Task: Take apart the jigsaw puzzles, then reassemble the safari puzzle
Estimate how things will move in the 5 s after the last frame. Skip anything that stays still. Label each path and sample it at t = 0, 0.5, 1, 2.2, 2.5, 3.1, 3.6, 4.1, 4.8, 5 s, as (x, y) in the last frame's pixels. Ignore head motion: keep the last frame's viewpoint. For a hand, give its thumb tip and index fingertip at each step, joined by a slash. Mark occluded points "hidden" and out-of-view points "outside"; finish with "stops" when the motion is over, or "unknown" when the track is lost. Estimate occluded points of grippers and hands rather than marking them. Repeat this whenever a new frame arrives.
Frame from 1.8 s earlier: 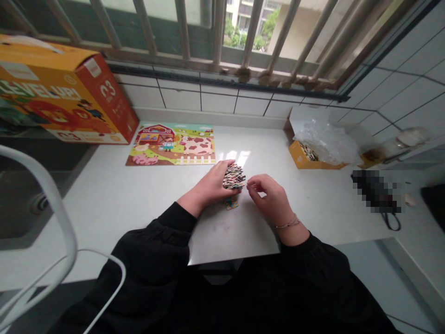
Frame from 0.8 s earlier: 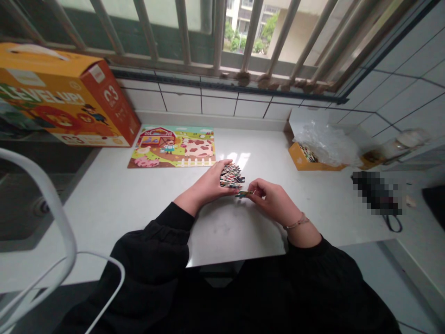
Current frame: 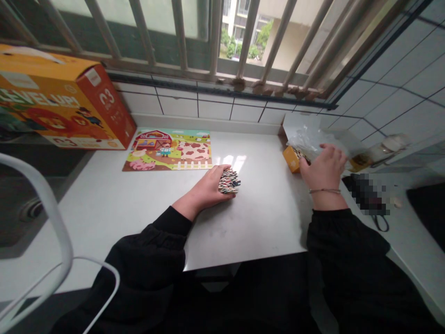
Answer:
stack of jigsaw pieces: (229, 182) (228, 182) (204, 157) (229, 176) (229, 175) (271, 161) (270, 193) (236, 183) (235, 177) (232, 181)
clear plastic bag: (316, 144) (305, 141) (248, 176) (248, 176) (248, 176) (244, 184) (226, 167) (215, 155) (202, 172) (199, 169)
left hand: (232, 196)/(232, 169) (232, 195)/(231, 168) (216, 163)/(198, 147) (242, 180)/(228, 166) (232, 172)/(226, 163) (235, 208)/(237, 202) (217, 172)/(219, 173) (218, 166)/(218, 169) (226, 172)/(229, 163) (224, 174)/(229, 167)
right hand: (302, 157)/(319, 145) (316, 159)/(316, 156) (240, 200)/(245, 181) (246, 165)/(223, 166) unknown

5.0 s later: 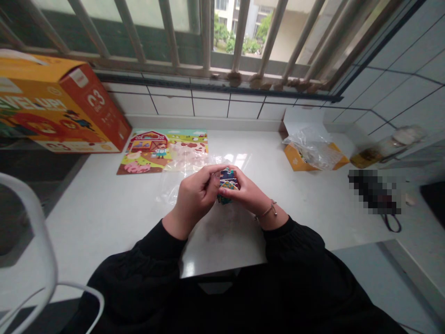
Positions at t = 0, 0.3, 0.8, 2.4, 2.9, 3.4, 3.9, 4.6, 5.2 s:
stack of jigsaw pieces: (228, 183) (228, 183) (229, 174) hidden hidden (265, 138) stops
clear plastic bag: (191, 172) (198, 164) (210, 156) hidden hidden (271, 145) (268, 142) stops
farm jigsaw puzzle: (165, 152) (165, 152) (165, 152) (165, 152) (165, 152) (165, 152) (165, 152) (179, 151) (202, 177)
cow-patterned jigsaw pieces: (191, 150) (191, 150) (191, 150) (191, 150) (191, 150) (191, 150) (191, 150) (202, 151) (226, 173)
left hand: (218, 176)/(224, 167) (226, 189)/(233, 187) (242, 202)/(248, 201) (251, 213)/(254, 203) (245, 208)/(247, 205) (234, 188)/(233, 189) (222, 178)/(223, 179) (145, 161)/(138, 157) (155, 166)/(155, 177)
right hand: (218, 191)/(219, 170) (218, 198)/(218, 166) (232, 168)/(224, 161) unknown

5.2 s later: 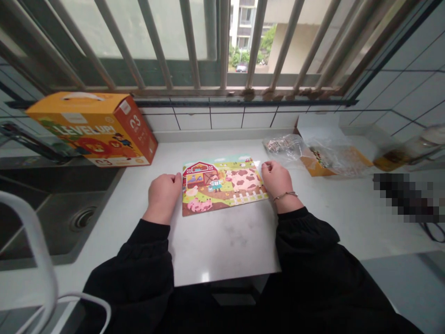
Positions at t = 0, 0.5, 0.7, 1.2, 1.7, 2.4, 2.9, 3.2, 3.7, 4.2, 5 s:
cow-patterned jigsaw pieces: (245, 179) (247, 179) (247, 179) (247, 179) (247, 179) (248, 174) (228, 181) (228, 183) (226, 185) (223, 185) (217, 187)
left hand: (180, 175)/(180, 184) (186, 175)/(184, 174) (188, 177)/(184, 173) (191, 179)/(186, 171) (192, 179)/(186, 171) (187, 173)/(181, 169) (227, 180)/(225, 180) (219, 175)/(216, 173) (219, 190)/(213, 184) (219, 190)/(215, 182) (221, 195)/(215, 188)
right hand: (264, 165)/(264, 166) (262, 164)/(262, 165) (260, 164)/(261, 165) (253, 168)/(255, 166) (248, 170)/(249, 169) (250, 162)/(249, 164) (232, 168)/(230, 173) (239, 168)/(236, 170) (239, 179)/(242, 183) (231, 178)/(239, 172) (226, 186)/(226, 175)

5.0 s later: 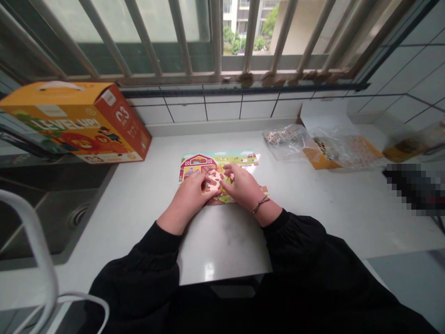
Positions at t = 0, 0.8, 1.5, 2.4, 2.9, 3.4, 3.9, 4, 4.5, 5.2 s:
cow-patterned jigsaw pieces: (213, 183) (216, 188) (219, 192) (222, 183) (231, 178) (227, 181) (224, 185) (224, 183) (205, 219) (209, 227)
left hand: (218, 191)/(212, 185) (218, 196)/(211, 194) (222, 199)/(217, 197) (217, 179)/(213, 174) (212, 174)/(212, 173) (212, 217)/(210, 199) (209, 218)/(205, 209) (207, 213)/(206, 206) (192, 186)/(190, 187) (188, 178)/(181, 176)
right hand: (223, 182)/(223, 170) (223, 182)/(223, 172) (225, 187)/(227, 175) (225, 178)/(229, 176) (232, 170)/(237, 170) (224, 186)/(227, 177) (220, 191)/(217, 180) (218, 190)/(217, 178) (202, 230)/(193, 211) (208, 238)/(196, 221)

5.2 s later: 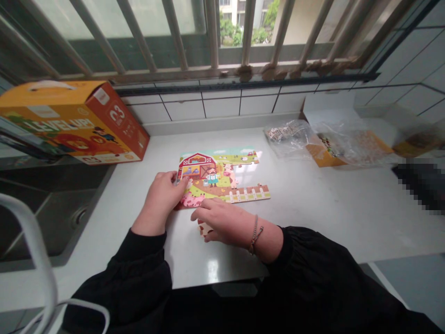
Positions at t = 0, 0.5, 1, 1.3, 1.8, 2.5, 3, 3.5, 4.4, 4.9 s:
farm jigsaw puzzle: (219, 178) (219, 178) (219, 178) (219, 178) (219, 180) (218, 188) (216, 196) (215, 198) (213, 200) (215, 209)
cow-patterned jigsaw pieces: (207, 229) (223, 218) (272, 173) stops
bunch of pale blue sky jigsaw pieces: hidden hidden (233, 155) (233, 155) (233, 157) (232, 159) (218, 172) (217, 174) (217, 172) (215, 177)
left hand: (186, 178)/(179, 175) (187, 177)/(181, 176) (185, 177)/(178, 175) (179, 169)/(177, 170) (180, 158)/(178, 161) (195, 170)/(190, 163) (201, 173)/(197, 166) (203, 172)/(196, 161) (190, 166)/(186, 162) (203, 178)/(193, 174)
right hand: (206, 240)/(194, 223) (218, 230)/(210, 218) (268, 170)/(271, 161) (256, 160)/(260, 154) (250, 151)/(255, 144) (241, 156)/(244, 153) (228, 169)/(229, 163) (226, 180)/(223, 167) (231, 173)/(233, 168) (224, 176)/(226, 167)

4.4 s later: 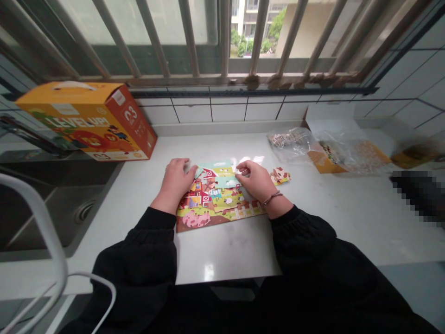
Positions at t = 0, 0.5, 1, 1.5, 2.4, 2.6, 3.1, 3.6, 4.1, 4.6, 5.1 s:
farm jigsaw puzzle: (219, 199) (221, 208) (222, 215) (222, 221) stops
bunch of pale blue sky jigsaw pieces: (222, 173) (220, 178) (219, 175) (218, 180) (241, 171) (229, 186) (225, 182) (221, 187) (248, 193) (244, 198) (241, 192)
pale blue jigsaw piece: hidden hidden hidden (226, 206) (226, 206) (226, 206) (226, 206) (226, 206) (225, 206) (222, 193) (223, 189)
left hand: (196, 166)/(193, 163) (209, 178)/(198, 174) (213, 185)/(201, 178) (211, 186)/(208, 184) (207, 192)/(200, 178) (200, 199)/(195, 185) (207, 192)/(196, 184) (214, 168)/(216, 181) (228, 216)/(224, 198) (223, 199)/(221, 193) (220, 190)/(221, 187)
right hand: (236, 175)/(237, 170) (229, 177)/(232, 169) (230, 177)/(234, 169) (223, 184)/(222, 178) (232, 168)/(235, 173) (224, 185)/(227, 181) (222, 187)/(222, 179) (216, 187)/(218, 186) (239, 197)/(237, 185) (241, 210)/(241, 197) (235, 203)/(232, 185)

